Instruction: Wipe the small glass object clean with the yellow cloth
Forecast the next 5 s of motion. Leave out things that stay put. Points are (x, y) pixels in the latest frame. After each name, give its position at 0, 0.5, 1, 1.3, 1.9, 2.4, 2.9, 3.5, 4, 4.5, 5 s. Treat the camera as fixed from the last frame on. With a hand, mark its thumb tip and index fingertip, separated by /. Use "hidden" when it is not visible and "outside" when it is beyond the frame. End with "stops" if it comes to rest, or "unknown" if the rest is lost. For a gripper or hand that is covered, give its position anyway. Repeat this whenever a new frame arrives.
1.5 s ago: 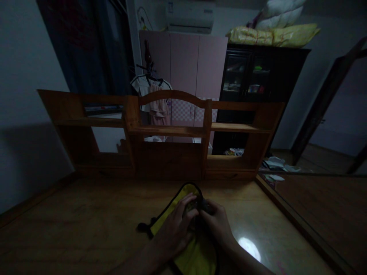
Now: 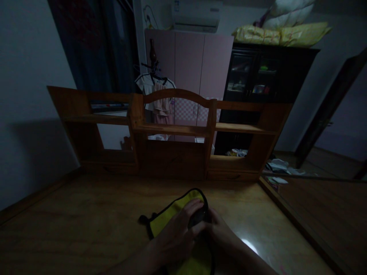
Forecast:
left hand: (186, 231)/(206, 225) (189, 229)/(205, 221) (194, 227)/(205, 217) (195, 224)/(204, 215) (194, 224)/(204, 217) (196, 229)/(204, 216) (196, 234)/(203, 214) (196, 234)/(203, 214) (197, 231)/(204, 217) (202, 234)/(207, 226) (200, 234)/(207, 229)
right hand: (197, 223)/(194, 207) (202, 214)/(196, 207) (200, 213)/(194, 207) (197, 218)/(193, 204) (197, 220)/(193, 204) (199, 215)/(194, 209) (197, 214)/(193, 202) (197, 213)/(192, 206) (198, 215)/(195, 218) (198, 218)/(193, 205) (200, 219)/(194, 198)

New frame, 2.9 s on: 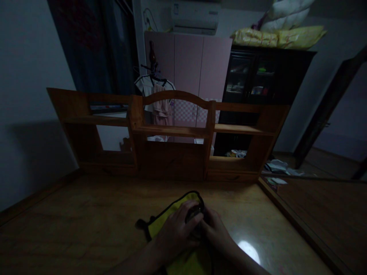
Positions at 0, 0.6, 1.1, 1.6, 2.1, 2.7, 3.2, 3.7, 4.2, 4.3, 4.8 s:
small glass object: (194, 219) (194, 219) (194, 220) (197, 227) (197, 227) (196, 226) (196, 222) (199, 217) stops
left hand: (196, 236)/(203, 216) (195, 236)/(202, 215) (197, 233)/(204, 219) (201, 236)/(207, 228) (200, 235)/(207, 230) (199, 234)/(203, 220) (196, 228)/(208, 224) (196, 231)/(208, 216) (201, 232)/(201, 209) (200, 232)/(200, 209) (192, 226)/(203, 216)
right hand: (197, 216)/(193, 204) (197, 215)/(192, 207) (198, 217)/(194, 220) (198, 220)/(193, 206) (200, 221)/(194, 200) (199, 220)/(194, 203) (201, 219)/(196, 204) (206, 213)/(202, 208) (204, 213)/(197, 201) stops

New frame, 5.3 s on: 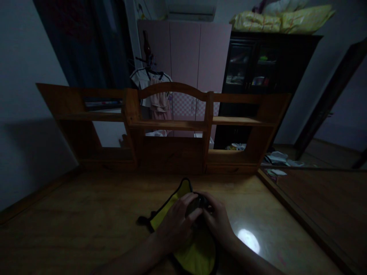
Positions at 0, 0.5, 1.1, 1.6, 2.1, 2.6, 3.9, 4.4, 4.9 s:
left hand: (188, 217)/(202, 211) (189, 216)/(201, 212) (199, 223)/(199, 207) (200, 225)/(199, 206) (199, 225)/(199, 207) (200, 225)/(197, 204) (201, 224)/(195, 198) (200, 222)/(193, 194) (200, 220)/(191, 193)
right hand: (203, 209)/(195, 194) (202, 209)/(196, 195) (201, 206)/(195, 193) (202, 208)/(194, 195) (200, 209)/(194, 196) (201, 207)/(196, 197) (199, 201)/(194, 196) (203, 195)/(197, 201) (203, 195)/(197, 197)

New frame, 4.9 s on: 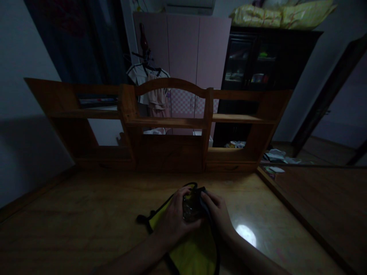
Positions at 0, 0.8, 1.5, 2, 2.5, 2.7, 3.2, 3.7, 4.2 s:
small glass object: (192, 207) (195, 214) (194, 214) (194, 213) (193, 214) (193, 214) (193, 215) (193, 214) (192, 211)
left hand: (200, 218)/(191, 191) (202, 228)/(198, 201) (200, 226)/(197, 202) (196, 220)/(197, 195) (196, 222)/(197, 194) (195, 224)/(198, 194) (195, 226)/(199, 196) (196, 225)/(200, 197) (197, 224)/(198, 195)
right hand: (203, 193)/(197, 195) (197, 205)/(194, 198) (200, 207)/(194, 195) (199, 201)/(199, 201) (199, 204)/(197, 201) (199, 203)/(198, 190) (197, 203)/(192, 191) (198, 204)/(193, 189) (196, 202)/(193, 187)

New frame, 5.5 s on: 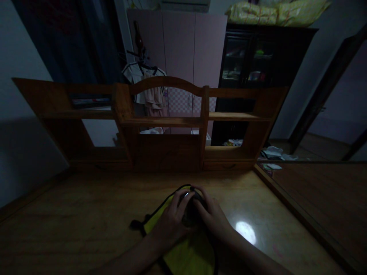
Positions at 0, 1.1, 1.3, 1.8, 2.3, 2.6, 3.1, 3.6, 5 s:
right hand: (196, 200)/(192, 187) (196, 202)/(192, 198) (196, 202)/(194, 199) (196, 204)/(195, 202) (196, 204)/(192, 201) stops

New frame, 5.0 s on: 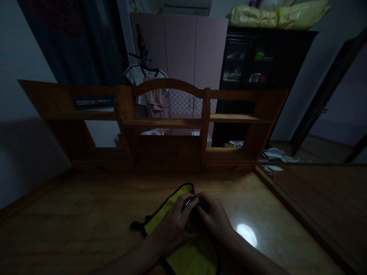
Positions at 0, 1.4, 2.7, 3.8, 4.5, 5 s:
right hand: (198, 206)/(193, 201) (196, 200)/(189, 196) (197, 205)/(192, 200) (196, 208)/(190, 195) (197, 206)/(197, 207) (195, 209)/(190, 201)

